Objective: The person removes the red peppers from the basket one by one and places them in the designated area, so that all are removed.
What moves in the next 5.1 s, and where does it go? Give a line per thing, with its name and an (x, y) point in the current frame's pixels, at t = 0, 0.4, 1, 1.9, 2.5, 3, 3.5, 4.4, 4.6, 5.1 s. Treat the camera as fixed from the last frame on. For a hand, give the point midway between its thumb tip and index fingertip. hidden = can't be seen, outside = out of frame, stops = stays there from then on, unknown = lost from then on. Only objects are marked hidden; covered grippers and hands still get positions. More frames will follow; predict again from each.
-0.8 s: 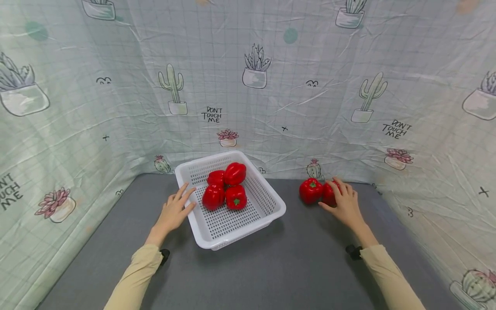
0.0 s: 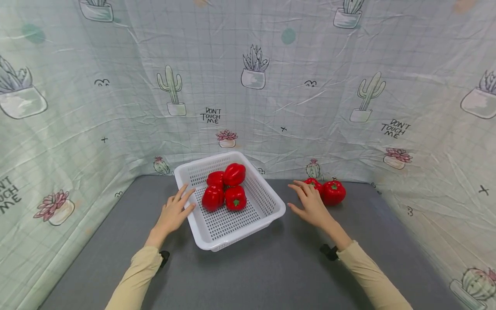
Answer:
red bell pepper: (234, 174) (234, 174) (234, 174) (234, 174) (234, 174) (234, 175) (234, 179) (234, 186) stops
right hand: (288, 196) (268, 198) (246, 192) (230, 160) (223, 163) (223, 172) (224, 180) (225, 188) stops

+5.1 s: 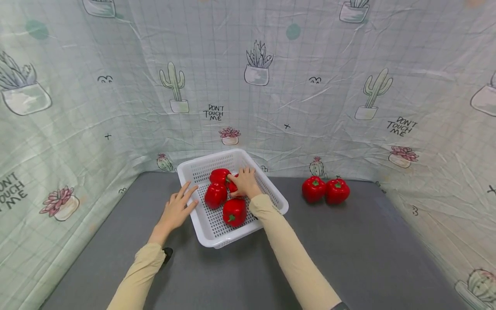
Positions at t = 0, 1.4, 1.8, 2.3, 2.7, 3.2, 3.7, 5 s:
red bell pepper: (236, 183) (235, 173) (241, 175) (254, 179) (265, 183) (281, 190) (293, 193) (316, 206)
right hand: (228, 186) (225, 180) (231, 184) (242, 185) (254, 187) (270, 196) (282, 200) (307, 208)

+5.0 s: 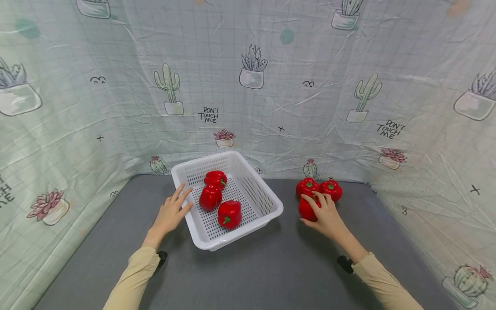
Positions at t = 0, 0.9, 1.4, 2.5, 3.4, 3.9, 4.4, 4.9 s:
right hand: (302, 209) (307, 208) (305, 208) (307, 209) (309, 209) (308, 206) (293, 195) (274, 187)

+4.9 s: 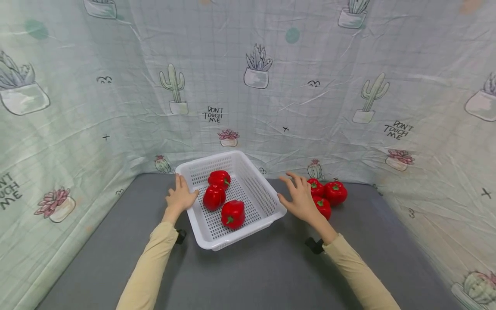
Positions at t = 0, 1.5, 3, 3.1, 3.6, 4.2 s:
red bell pepper: (233, 214) (233, 214) (236, 215) (238, 214) (243, 213) (248, 208)
right hand: (277, 187) (226, 171) (234, 216) (235, 215) (239, 216) (243, 212)

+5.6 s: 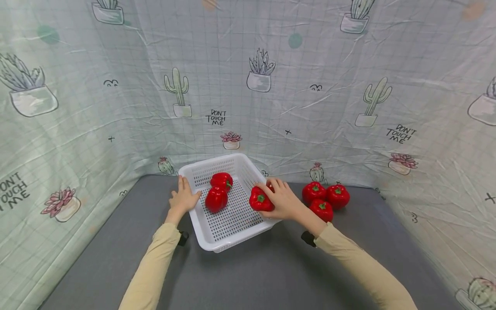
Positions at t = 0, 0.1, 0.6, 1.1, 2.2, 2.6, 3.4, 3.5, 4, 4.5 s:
red bell pepper: (262, 198) (263, 198) (273, 200) (285, 201) (329, 209) (345, 209) (359, 209) (359, 210) (357, 213) (350, 214)
right hand: (258, 201) (259, 201) (269, 202) (282, 204) (327, 210) (344, 209) (358, 210) (358, 211) (355, 213) (347, 215)

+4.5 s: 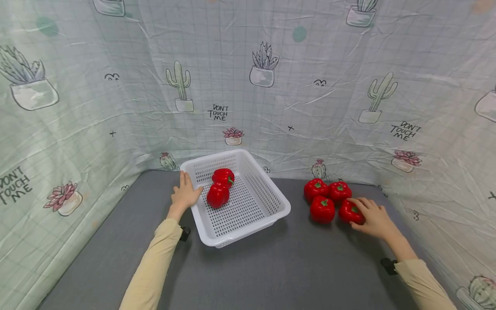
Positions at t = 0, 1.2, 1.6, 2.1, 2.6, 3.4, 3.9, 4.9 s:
right hand: (349, 212) (341, 211) (341, 212) (342, 212) (336, 205) (301, 188) (269, 167) (218, 159)

